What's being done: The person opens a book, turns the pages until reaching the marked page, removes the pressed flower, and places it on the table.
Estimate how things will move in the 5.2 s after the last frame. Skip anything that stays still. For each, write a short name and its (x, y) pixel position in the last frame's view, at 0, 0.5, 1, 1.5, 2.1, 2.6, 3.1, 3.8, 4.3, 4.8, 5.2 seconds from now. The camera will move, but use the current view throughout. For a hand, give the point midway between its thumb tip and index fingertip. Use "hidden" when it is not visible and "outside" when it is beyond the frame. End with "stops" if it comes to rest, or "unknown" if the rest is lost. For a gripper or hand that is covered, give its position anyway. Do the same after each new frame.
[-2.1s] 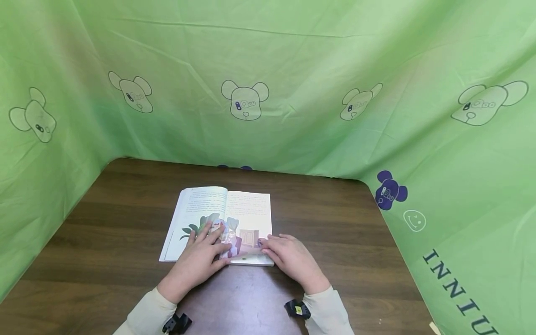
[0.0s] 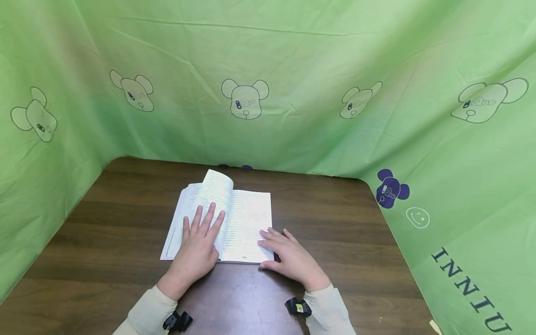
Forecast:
left hand: (231, 229) (233, 236) (231, 238) (235, 239) (242, 245) (245, 254) (245, 251) (239, 235) (233, 229) (235, 231) (235, 233)
right hand: (273, 254) (274, 254) (275, 253) (278, 256) (280, 258) (280, 253) (278, 247) (281, 234) (274, 253) unknown

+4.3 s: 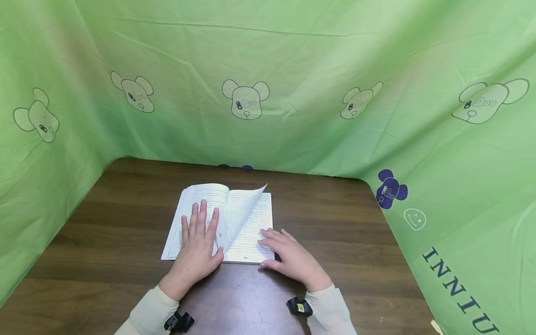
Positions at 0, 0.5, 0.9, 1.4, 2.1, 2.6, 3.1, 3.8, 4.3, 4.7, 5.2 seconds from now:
left hand: (233, 229) (235, 231) (236, 234) (235, 239) (239, 242) (245, 251) (243, 243) (231, 229) (233, 231) stops

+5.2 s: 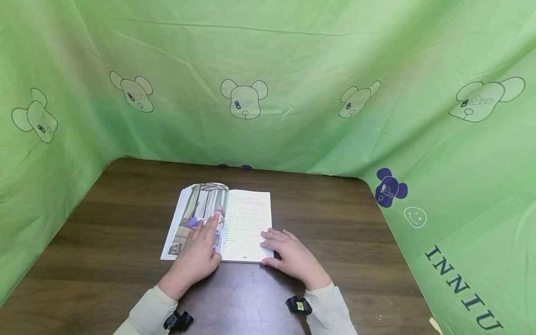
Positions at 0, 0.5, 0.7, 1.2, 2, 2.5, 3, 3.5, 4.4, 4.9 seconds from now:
left hand: (230, 233) (232, 235) (234, 236) (241, 245) (246, 252) (245, 249) (236, 229) (232, 226) (233, 231) (232, 232)
right hand: (276, 254) (277, 254) (277, 255) (280, 256) (277, 244) (278, 234) (280, 233) (275, 253) unknown

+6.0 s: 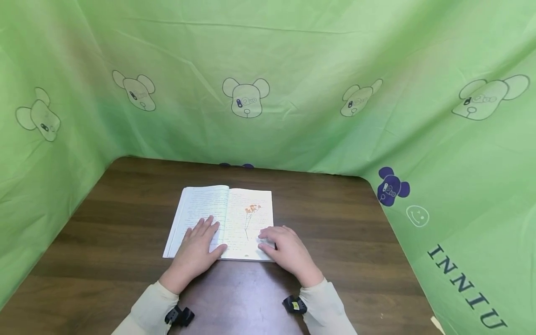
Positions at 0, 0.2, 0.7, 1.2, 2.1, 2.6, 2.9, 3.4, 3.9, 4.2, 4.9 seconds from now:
orange pressed flower: (250, 216) (250, 216) (250, 216) (249, 213) (239, 213) (240, 210) (244, 204) (263, 194) (287, 193) (294, 195) (296, 207)
right hand: (273, 242) (268, 237) (261, 236) (263, 234) (267, 232) (269, 229) (273, 225) (290, 218) (313, 216) (321, 218) (323, 225)

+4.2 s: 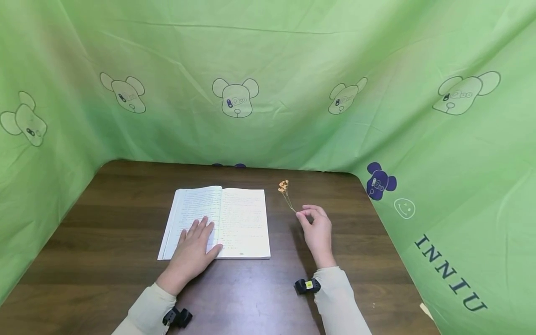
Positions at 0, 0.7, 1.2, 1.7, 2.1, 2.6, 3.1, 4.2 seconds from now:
orange pressed flower: (286, 193) (288, 204) stops
right hand: (313, 214) (315, 221) (315, 224) (315, 226) (314, 225) (313, 219) (308, 216) (278, 231)

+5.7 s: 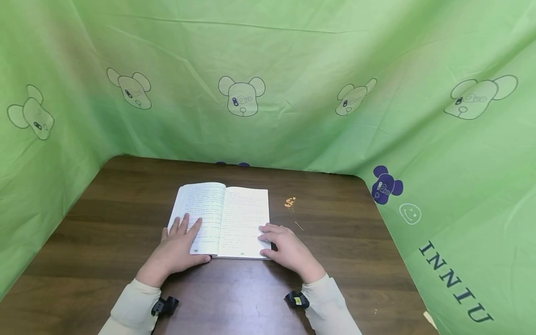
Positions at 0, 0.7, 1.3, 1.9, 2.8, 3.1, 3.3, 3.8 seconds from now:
illustrated paperback book: (220, 221) (221, 221) (224, 221) (226, 220) (227, 218) (228, 218) (229, 218) (232, 217)
left hand: (219, 238) (217, 237) (219, 235) (224, 234) (227, 224) (228, 223) (227, 221) (231, 217)

